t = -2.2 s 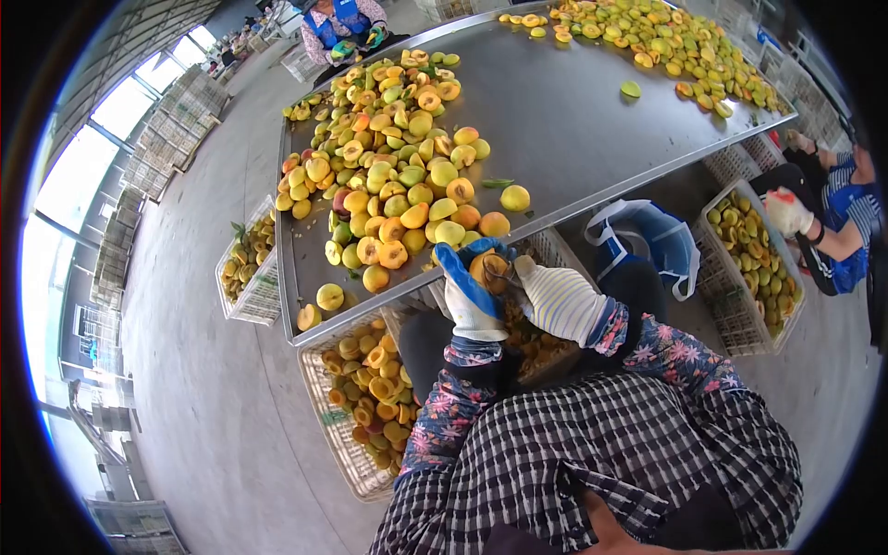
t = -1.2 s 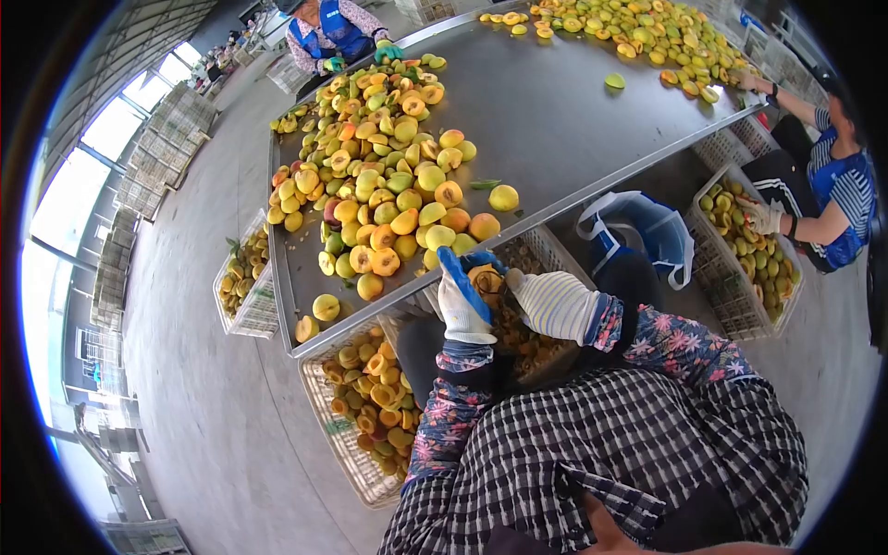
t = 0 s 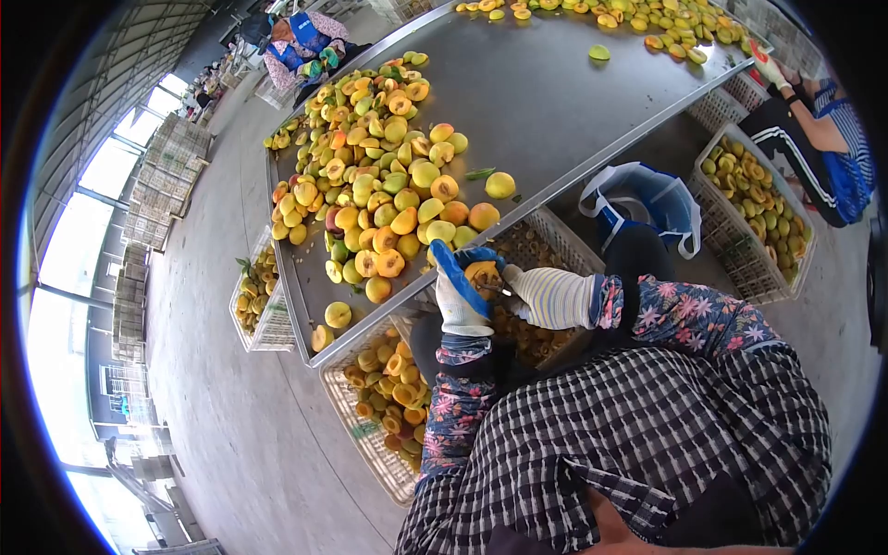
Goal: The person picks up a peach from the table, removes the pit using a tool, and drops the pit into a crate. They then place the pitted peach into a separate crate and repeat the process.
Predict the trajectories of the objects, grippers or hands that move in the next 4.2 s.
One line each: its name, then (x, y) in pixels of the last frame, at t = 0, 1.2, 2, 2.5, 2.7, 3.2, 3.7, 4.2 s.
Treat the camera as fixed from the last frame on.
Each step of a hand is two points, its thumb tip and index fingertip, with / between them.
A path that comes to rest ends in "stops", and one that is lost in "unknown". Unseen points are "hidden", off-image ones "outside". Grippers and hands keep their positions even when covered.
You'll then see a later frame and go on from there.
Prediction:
metal pitting tool: (499, 287) (504, 285) (507, 259) (514, 255) (510, 261) (529, 273) (528, 280) (529, 280)
yellow peach half: (481, 276) (485, 275) (497, 246) (501, 245) (496, 248) (408, 296) (361, 348) hidden
yellow-green peach half: (440, 232) (440, 232) (440, 232) (440, 232) (440, 232) (440, 232) (440, 232) (430, 209)
left hand: (433, 248)/(477, 251) (449, 249)/(485, 253) (454, 219)/(497, 227) (454, 222)/(494, 227) (447, 230)/(485, 229) (360, 289)/(393, 278) (329, 331)/(347, 328) (447, 222)/(427, 211)
right hand: (513, 299)/(514, 286) (510, 306)/(510, 285) (512, 276)/(503, 263) (517, 272)/(515, 278) (516, 281)/(510, 272) (542, 281)/(532, 261) (547, 285)/(533, 268) (548, 286)/(543, 271)

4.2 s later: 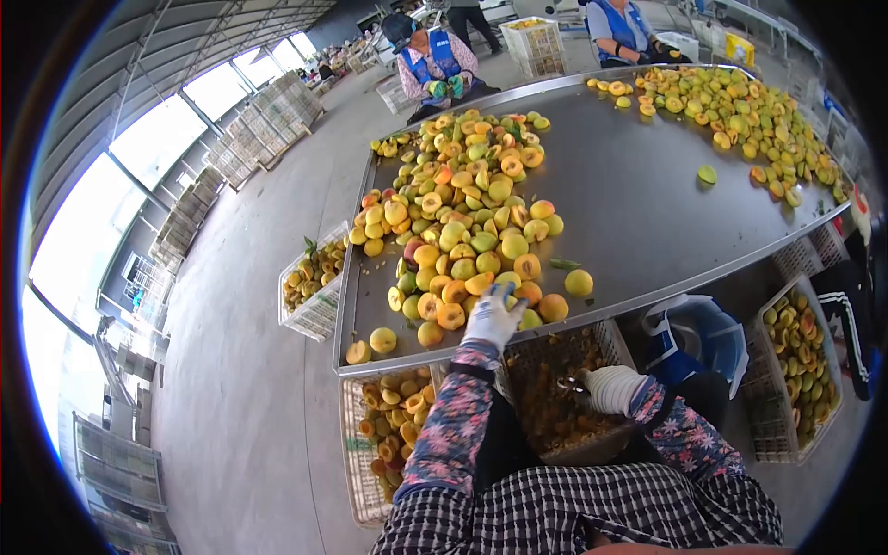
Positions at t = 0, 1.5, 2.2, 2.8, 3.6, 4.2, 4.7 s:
metal pitting tool: (572, 384) (566, 341) (561, 353) (563, 355) (563, 390) (562, 381) (560, 344)
yellow-green peach half: (508, 283) (550, 333) (548, 344) (553, 346) hidden hidden hidden
yellow peach half: (500, 326) (500, 326) (500, 326) (500, 326) (500, 326) (495, 322) (542, 338)
left hand: (520, 304)/(506, 286) (539, 312)/(556, 308) (533, 306)/(564, 321) (539, 296)/(571, 329) (451, 333)/(439, 333) (500, 308)/(489, 298) (514, 311)/(541, 309)
right hand: (586, 396)/(588, 380) (570, 363)/(575, 350) (561, 371)/(554, 365) (566, 361)/(562, 387) (577, 408)/(582, 394) (576, 398)/(579, 380) (567, 368)/(575, 352)

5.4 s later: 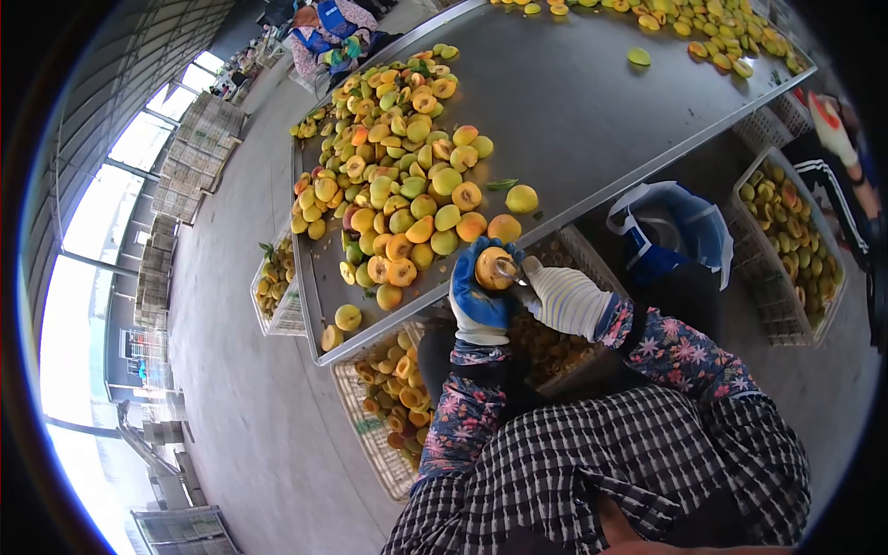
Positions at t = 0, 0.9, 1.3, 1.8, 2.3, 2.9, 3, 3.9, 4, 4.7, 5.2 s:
metal pitting tool: (511, 272) (515, 276) (518, 280) (518, 295) (514, 292) (521, 281) (524, 282) (522, 279) (522, 283) stops
yellow peach half: (494, 268) (488, 282) (494, 279) (501, 282) (492, 281) (501, 264) (507, 262) (504, 269) (507, 271) (511, 271) (516, 277)
left hand: (465, 255)/(484, 242) (477, 263)/(496, 251) (478, 267)/(491, 253) (485, 260)/(496, 258) (480, 262)/(495, 262) (477, 259)/(493, 248) (473, 257)/(497, 248) (469, 248)/(504, 244) (481, 246)/(507, 247) (484, 249)/(507, 250) (475, 246)/(510, 252)
right hand: (524, 295)/(529, 273) (533, 300)/(536, 279) (530, 310)/(533, 278) (531, 313)/(534, 286) (527, 312)/(532, 288) (528, 301)/(527, 274) (530, 300)/(531, 275) (524, 301)/(529, 281) (526, 307)/(528, 286) (529, 307)/(527, 280) (532, 308)/(537, 291)

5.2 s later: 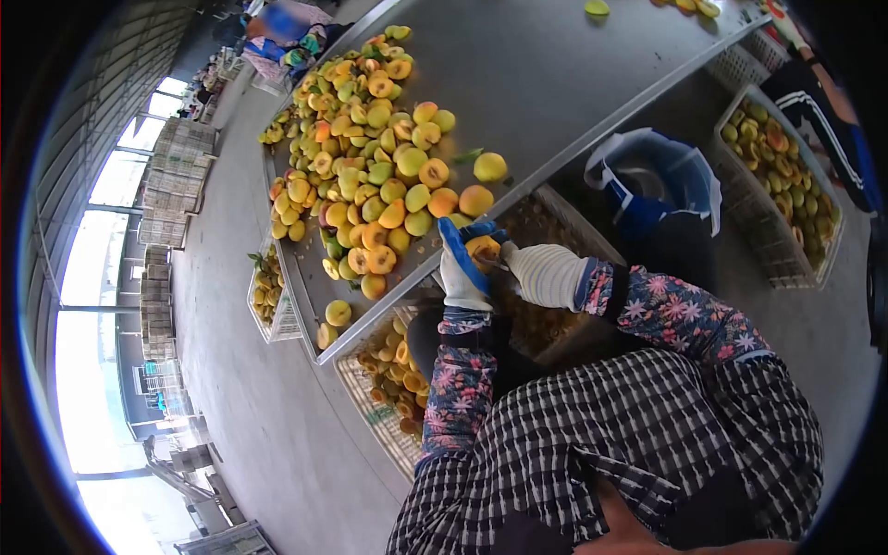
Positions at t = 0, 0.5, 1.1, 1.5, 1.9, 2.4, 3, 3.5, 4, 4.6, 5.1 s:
metal pitting tool: (495, 259) (494, 271) (491, 264) (488, 274) (515, 281) (513, 276) (487, 251) (483, 239) (490, 239) (484, 248) (484, 239)
yellow peach half: (481, 251) (486, 258) (479, 253) (414, 284) hidden hidden hidden hidden hidden hidden hidden
pale green peach half: (418, 197) (418, 197) (418, 197) (418, 197) (418, 197) (416, 189) (420, 230) (467, 234) stops
left hand: (443, 224)/(481, 224) (461, 222)/(492, 240) (438, 219)/(479, 227) (384, 258)/(408, 259) (374, 287)/(367, 287) (430, 189)/(406, 185) (411, 246)/(415, 213) (437, 231)/(454, 210) (442, 229)/(453, 207) (465, 231)/(460, 212) (439, 234)/(446, 210)
right hand: (510, 279)/(514, 261) (500, 289)/(500, 272) (493, 275)/(507, 300) (503, 292)/(506, 289) (537, 294)/(521, 272) (538, 290)/(512, 275) (503, 276)/(503, 256) (495, 260)/(502, 240) (491, 263)/(493, 237) (502, 268)/(502, 244) (494, 258)/(495, 240)

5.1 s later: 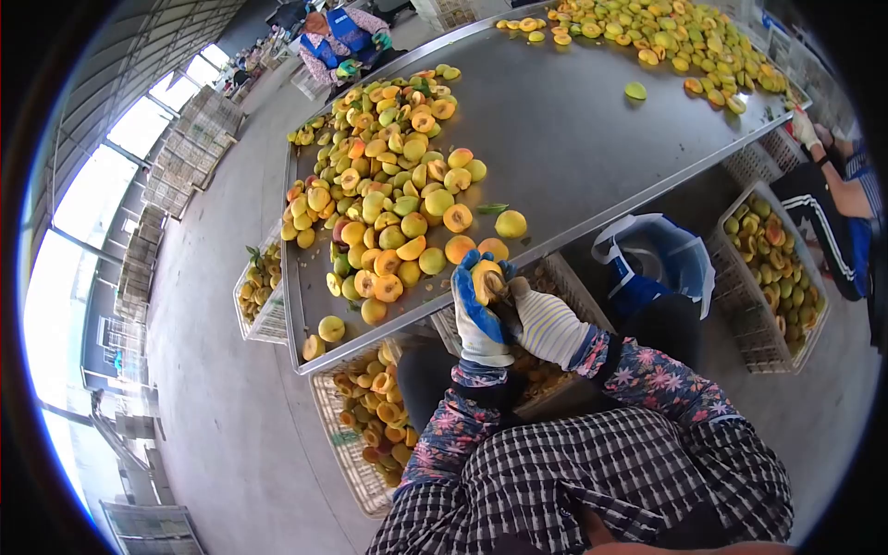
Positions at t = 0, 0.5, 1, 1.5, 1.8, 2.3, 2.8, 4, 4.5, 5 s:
metal pitting tool: (499, 289) (499, 305) (497, 314) (502, 319) (502, 318) (520, 337) (520, 331) (502, 299) stops
pale green peach half: (487, 282) (485, 298) (486, 304) (495, 308) (488, 296) hidden hidden hidden hidden hidden
orange peach half: (459, 248) (459, 248) (459, 248) (459, 248) (459, 248) (459, 248) (465, 240) (491, 290) (493, 280) (494, 280)
left hand: (465, 275)/(474, 255) (454, 275)/(486, 272) (486, 285)/(480, 266) (480, 270)/(506, 285) (468, 267)/(487, 272) (393, 297)/(383, 293) (479, 251)/(455, 230) (467, 261)/(491, 268) (461, 266)/(492, 256) (458, 268)/(486, 255)
right hand: (506, 308)/(509, 291) (505, 324)/(502, 316) (509, 332)/(509, 313) (499, 337)/(500, 337) (502, 329)/(509, 348) (536, 352)/(521, 330) (539, 344)/(529, 321) (509, 327)/(513, 307) (518, 323)/(511, 309) (516, 316)/(518, 291)

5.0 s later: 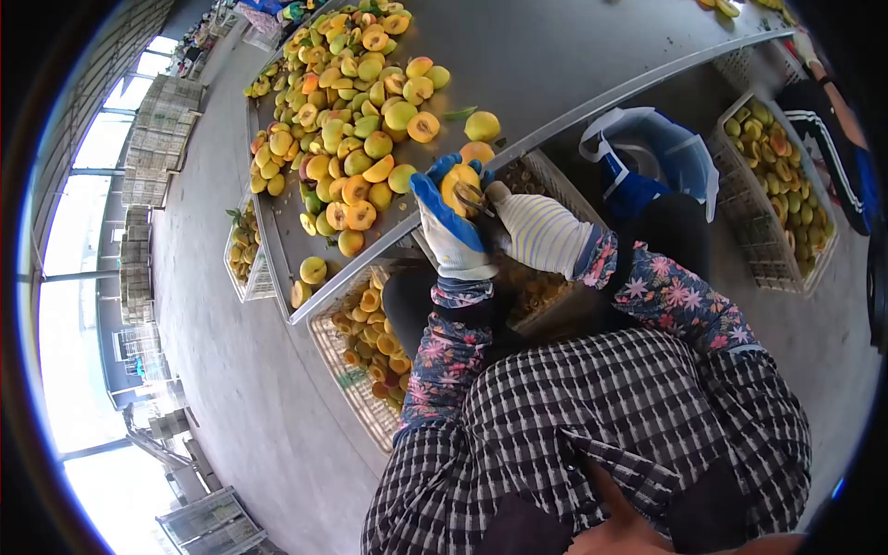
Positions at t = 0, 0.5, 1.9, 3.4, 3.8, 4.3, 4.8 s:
metal pitting tool: (476, 201) (476, 208) (472, 229) (482, 224) (468, 205) (471, 221) (473, 224)
orange peach half: (461, 189) (458, 206) (464, 218) hidden hidden hidden hidden
green peach half: (402, 178) (402, 178) (402, 178) (387, 190) (450, 203) (456, 212) (454, 215)
left hand: (414, 182)/(448, 162) (407, 178)/(457, 171) (443, 176)/(466, 183) (368, 191)/(379, 169) (439, 194)/(445, 172) (449, 196)/(461, 185) (398, 201)/(441, 193)
right hand: (493, 227)/(493, 197) (488, 236)/(484, 217) (479, 238)/(489, 265) (497, 245)/(505, 227) (484, 229)/(490, 209) (486, 239)/(493, 224) (482, 242)/(486, 226)

